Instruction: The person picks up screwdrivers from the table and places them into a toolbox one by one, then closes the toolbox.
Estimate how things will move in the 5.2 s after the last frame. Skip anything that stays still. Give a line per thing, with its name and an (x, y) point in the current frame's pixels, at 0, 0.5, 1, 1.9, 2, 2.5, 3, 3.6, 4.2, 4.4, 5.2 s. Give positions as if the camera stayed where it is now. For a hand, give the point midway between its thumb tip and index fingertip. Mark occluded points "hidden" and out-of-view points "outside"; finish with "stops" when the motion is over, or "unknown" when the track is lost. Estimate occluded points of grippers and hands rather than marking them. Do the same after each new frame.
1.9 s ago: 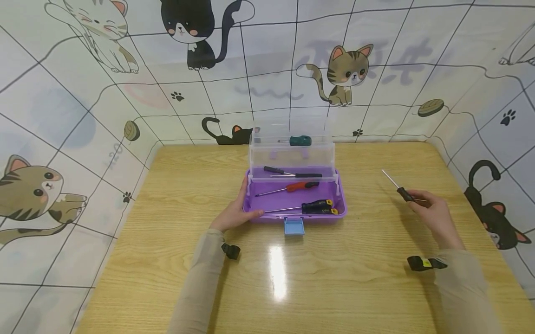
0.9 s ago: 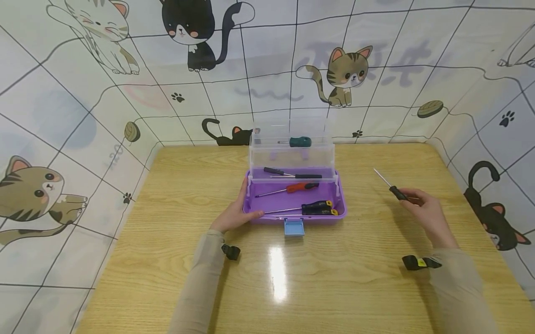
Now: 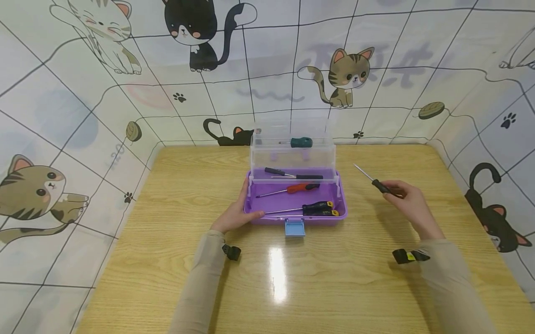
black-handled screwdriver: (377, 184) (368, 181) (361, 177) (353, 174) (350, 173) (341, 170) (330, 169) (322, 161) (314, 161) (310, 162) (301, 166)
right hand: (387, 188) (378, 185) (371, 182) (361, 178) (360, 177) (352, 175) (340, 173) (333, 166) (323, 164) (321, 165) (310, 167)

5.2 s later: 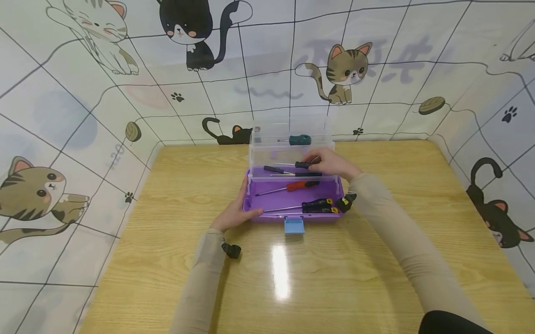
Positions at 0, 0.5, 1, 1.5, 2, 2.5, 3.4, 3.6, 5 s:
right hand: (309, 165) (315, 161) (332, 159) (340, 153) (341, 150) (341, 146) (336, 144) (334, 145) (330, 146)

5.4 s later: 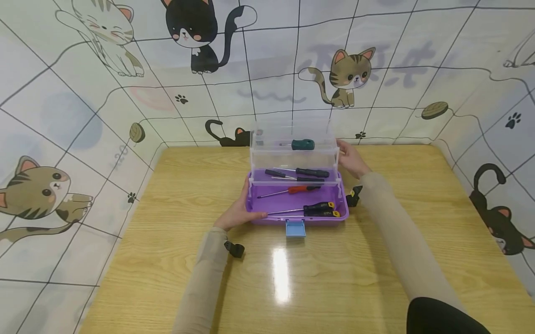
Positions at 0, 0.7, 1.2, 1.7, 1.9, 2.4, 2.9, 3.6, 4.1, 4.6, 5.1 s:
left hand: (261, 193) (260, 193) (259, 194) (260, 193) (259, 193) (259, 194) (260, 196) (259, 195) (261, 194) (242, 180) (243, 153)
right hand: (334, 146) (338, 144) (341, 142) (345, 136) (347, 135) (348, 130) (349, 129) (346, 126) (348, 131) (349, 134) (350, 140)

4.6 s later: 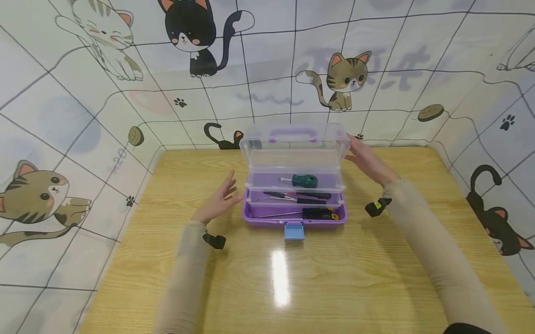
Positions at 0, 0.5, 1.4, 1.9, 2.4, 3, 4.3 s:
left hand: (241, 182) (242, 156) (252, 153) (251, 154) (252, 162) (254, 179) (255, 196)
right hand: (346, 136) (348, 142) (351, 151) (351, 154) (350, 162) (350, 179) (349, 198)

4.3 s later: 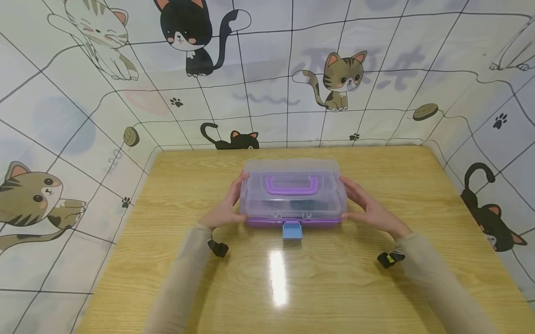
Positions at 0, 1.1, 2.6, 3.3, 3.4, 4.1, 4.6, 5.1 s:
left hand: (252, 196) (257, 191) (261, 176) stops
right hand: (346, 197) (344, 193) (340, 218) (308, 225) (306, 225) (305, 222) (303, 217) (303, 217)

